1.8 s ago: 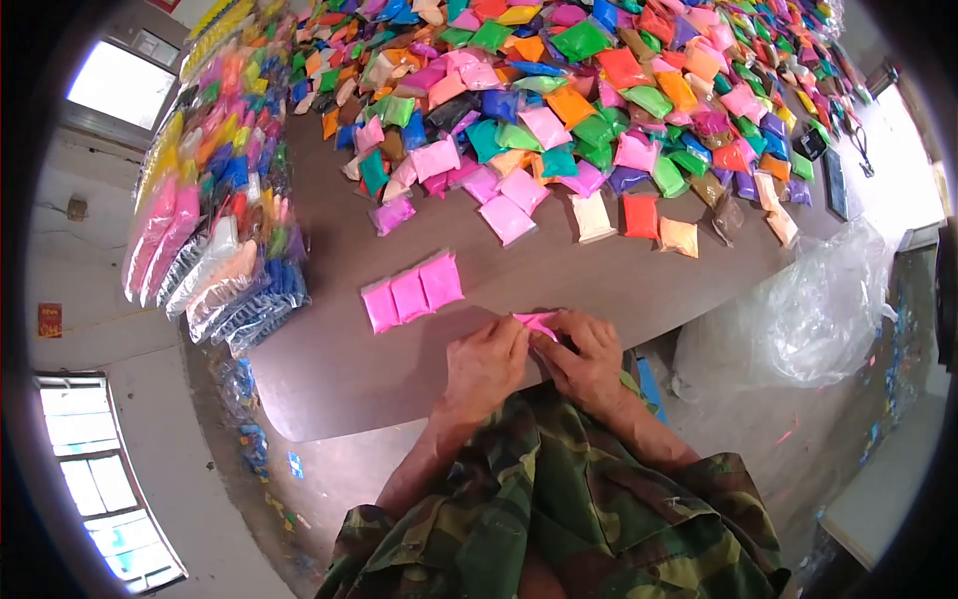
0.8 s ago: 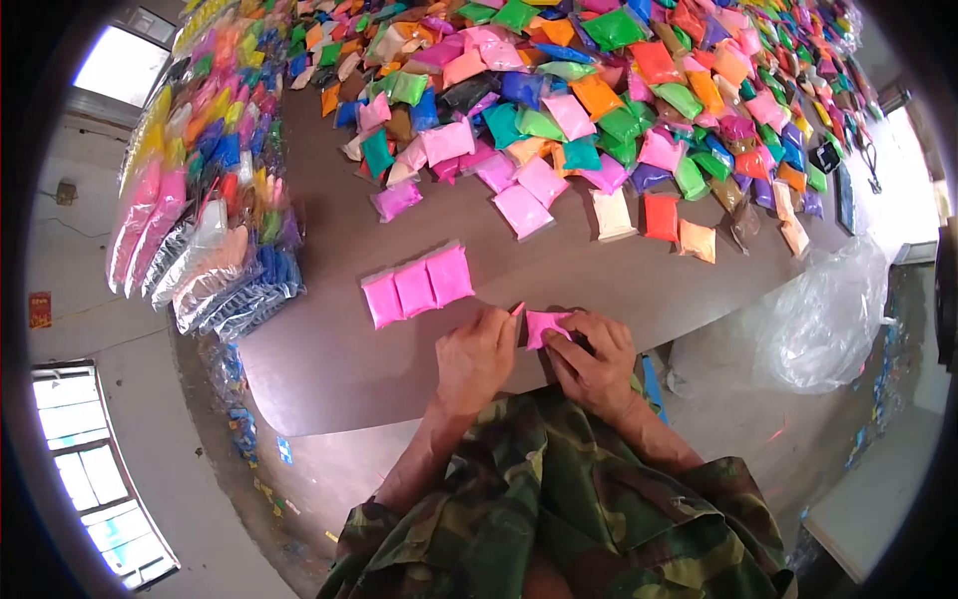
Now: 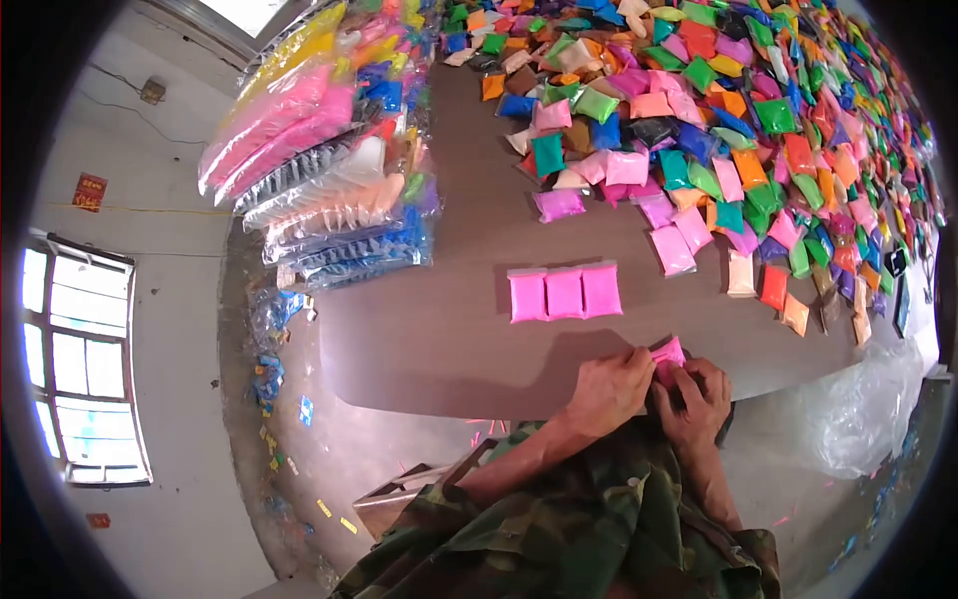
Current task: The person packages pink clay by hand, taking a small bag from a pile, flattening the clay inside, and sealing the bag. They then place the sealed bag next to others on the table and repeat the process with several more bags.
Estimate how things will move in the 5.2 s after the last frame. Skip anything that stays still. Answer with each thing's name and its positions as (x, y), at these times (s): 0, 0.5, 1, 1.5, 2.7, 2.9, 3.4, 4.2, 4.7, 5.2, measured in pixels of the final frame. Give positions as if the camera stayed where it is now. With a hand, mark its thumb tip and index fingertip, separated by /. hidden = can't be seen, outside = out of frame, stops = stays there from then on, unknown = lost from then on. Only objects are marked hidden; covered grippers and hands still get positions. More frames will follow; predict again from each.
pink plastic sculpting tool: hidden hidden hidden (651, 354) (653, 348) (649, 356) (618, 353) stops
left hand: (650, 366)/(641, 366) (655, 365)/(649, 367) (658, 371)/(653, 370) (643, 362)/(639, 363) (644, 361)/(638, 362) (639, 361)/(633, 363) (612, 361)/(606, 360) stops
right hand: (658, 388)/(672, 366) (663, 392)/(677, 373) (667, 386)/(679, 373) (668, 385)/(685, 360) (670, 380)/(685, 365) (668, 381)/(683, 364) (660, 394)/(669, 363) (650, 411)/(656, 376) (656, 406)/(662, 371) (669, 398)/(673, 369)

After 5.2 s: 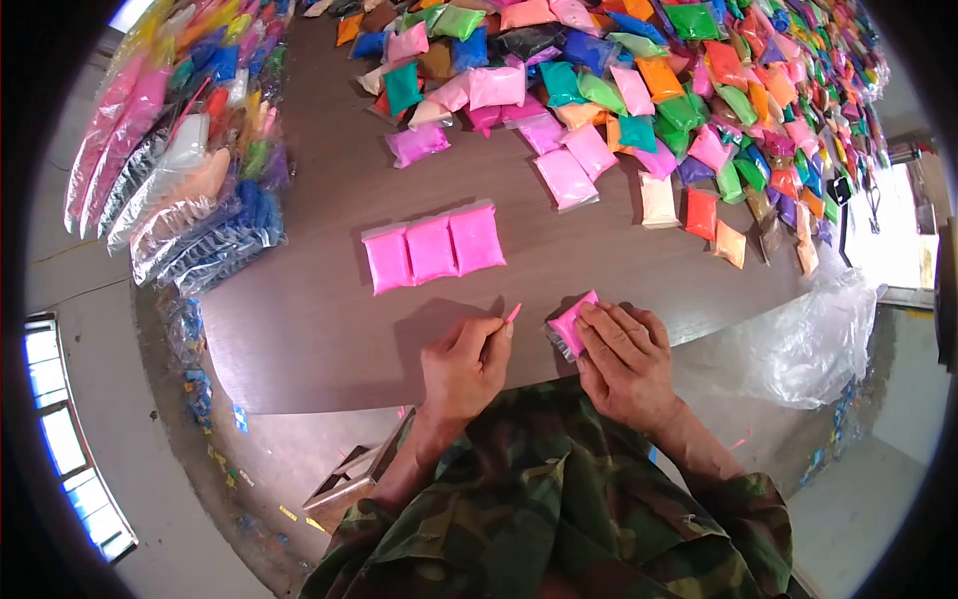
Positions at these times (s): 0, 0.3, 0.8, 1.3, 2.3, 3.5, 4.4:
pink clay bag: (573, 325) (571, 325) (582, 330) (614, 313) (569, 338) (566, 324) (561, 325)
pink plastic sculpting tool: (512, 314) (512, 316) (523, 329) (574, 332) (528, 354) hidden hidden
left hand: (506, 327)/(497, 325) (506, 329)/(499, 328) (515, 341)/(515, 337) (582, 343)/(582, 319) (569, 340)/(564, 337) (562, 346)/(558, 345) (558, 349)/(554, 340)
right hand: (585, 358)/(583, 324) (577, 371)/(583, 324) (593, 343)/(594, 308) (613, 324)/(623, 303) (588, 351)/(574, 336) (576, 327)/(560, 323) (576, 323)/(562, 311)

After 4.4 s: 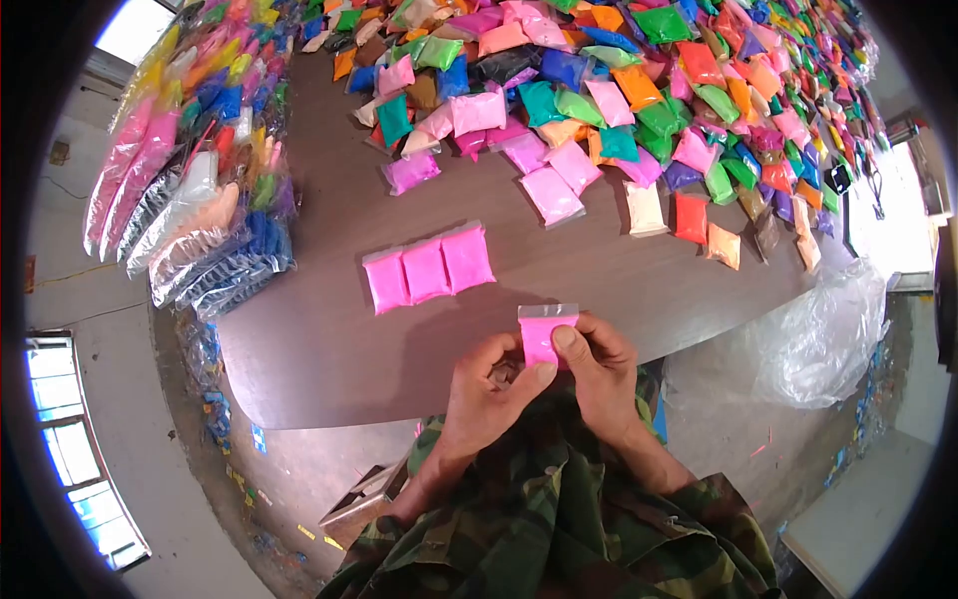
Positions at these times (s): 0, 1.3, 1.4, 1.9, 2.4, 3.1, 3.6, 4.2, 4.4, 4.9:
pink clay bag: (548, 335) (528, 350) (527, 351) (533, 360) (516, 351) (531, 355) (517, 351) (491, 373) (483, 386) (445, 395)
left hand: (545, 359)/(542, 351) (526, 361)/(521, 359) (517, 354)/(514, 350) (523, 361)/(519, 354) (503, 347)/(501, 337) (524, 378)/(519, 369) (521, 377)/(508, 356) (486, 388)/(479, 371) (478, 394)/(474, 377) (434, 397)/(435, 386)
right hand: (561, 333)/(548, 322) (536, 352)/(529, 350) (535, 351)/(530, 351) (537, 349)/(531, 343) (528, 360)/(522, 338) (537, 357)/(530, 346) (524, 348)/(516, 335) (499, 373)/(490, 364) (490, 381)/(484, 371) (449, 391)/(443, 379)

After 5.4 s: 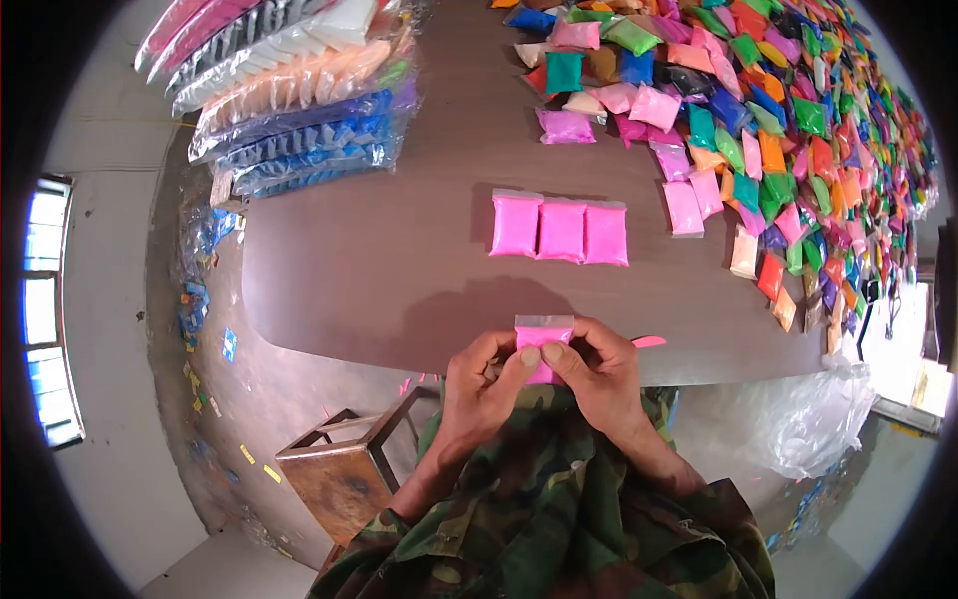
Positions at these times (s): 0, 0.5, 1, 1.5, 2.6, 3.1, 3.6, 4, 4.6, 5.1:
pink clay bag: (543, 346) (567, 345) (567, 351) (558, 343) (556, 347) (510, 299) (518, 290) stops
left hand: (532, 353)/(527, 341) (554, 360)/(546, 351) (554, 360)/(547, 349) (548, 356)/(540, 342) (543, 353)/(534, 342) (504, 301)/(498, 289) (502, 307)/(493, 282) (517, 323)/(514, 292) stops
right hand: (547, 347)/(543, 331) (566, 348)/(562, 335) (572, 350)/(567, 340) (566, 346)/(560, 335) (560, 352)/(558, 333) (622, 331)/(617, 307) (687, 327)/(685, 312) (685, 324)/(687, 314) (684, 330)/(688, 316) (701, 327)/(707, 312)

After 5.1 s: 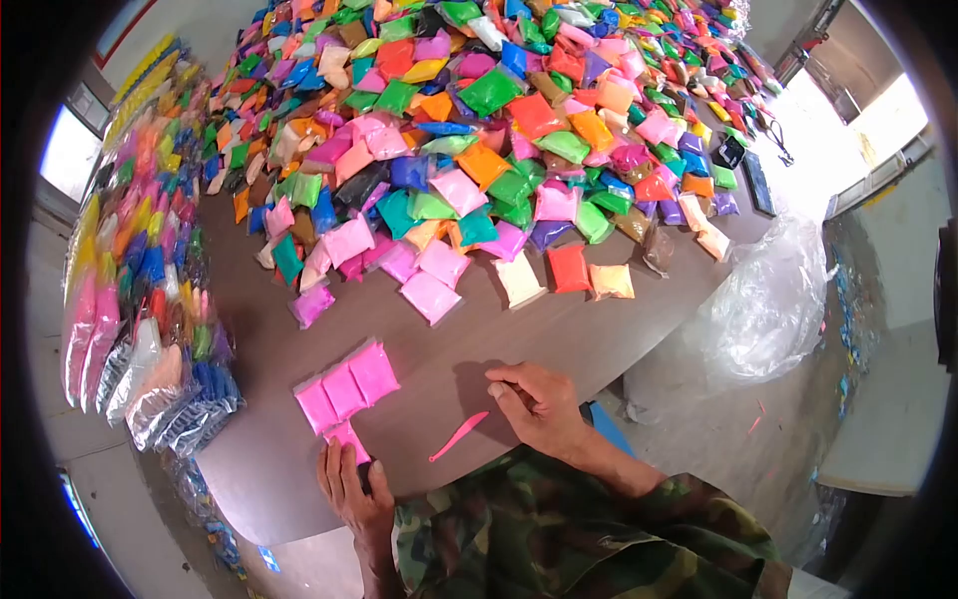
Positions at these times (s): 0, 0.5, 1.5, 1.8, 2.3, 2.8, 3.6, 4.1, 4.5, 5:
pink clay bag: hidden hidden hidden (687, 176) (574, 291) (427, 437) (428, 459) (431, 463) (423, 471) (428, 463)
left hand: (372, 465)/(348, 448) (371, 466)/(347, 449) (372, 458)/(348, 445) (373, 458)/(348, 445) (369, 467)/(343, 450) (427, 457)/(408, 438) (425, 470)/(421, 459) (429, 474)/(425, 464) (423, 472)/(417, 466) (420, 470)/(414, 462)
right hand: (494, 389)/(491, 373) (502, 367)/(498, 353) (667, 180)/(673, 174) (694, 182)/(698, 174) (587, 295)/(582, 274) (435, 448)/(426, 423) (431, 462)/(430, 450) (438, 465)/(432, 444) (430, 472)/(423, 450) (432, 465)/(430, 451)

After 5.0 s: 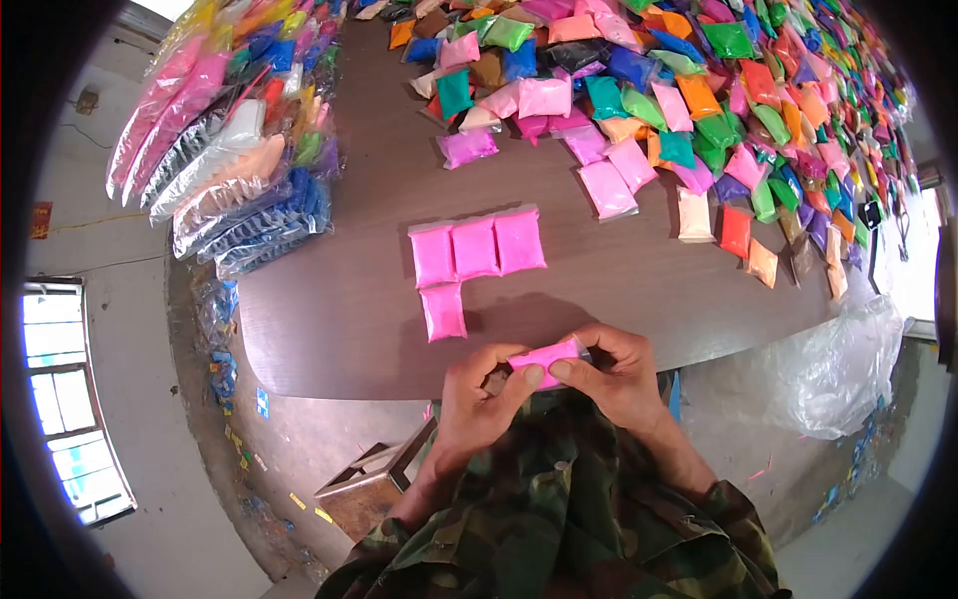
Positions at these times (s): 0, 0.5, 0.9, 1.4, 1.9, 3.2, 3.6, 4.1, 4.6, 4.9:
pink clay bag: (546, 362) (564, 344) (560, 354) (559, 359) (563, 365) (573, 345) (577, 350) (583, 359) (583, 358) (598, 366)
left hand: (535, 367)/(527, 356) (549, 358)/(537, 336) (550, 360)/(539, 355) (551, 362)/(537, 361) (555, 367)/(548, 358) (566, 368)/(558, 353) (568, 365)/(557, 356) (574, 364)/(567, 353) (577, 361)/(568, 357) (591, 365)/(584, 354)
right hand: (555, 367)/(556, 350) (571, 362)/(568, 334) (563, 373)/(558, 346) (559, 372)/(558, 348) (568, 368)/(566, 353) (584, 360)/(574, 336) (587, 354)/(576, 340) (590, 363)/(585, 350) (600, 368)/(601, 332) (598, 380)/(602, 344)

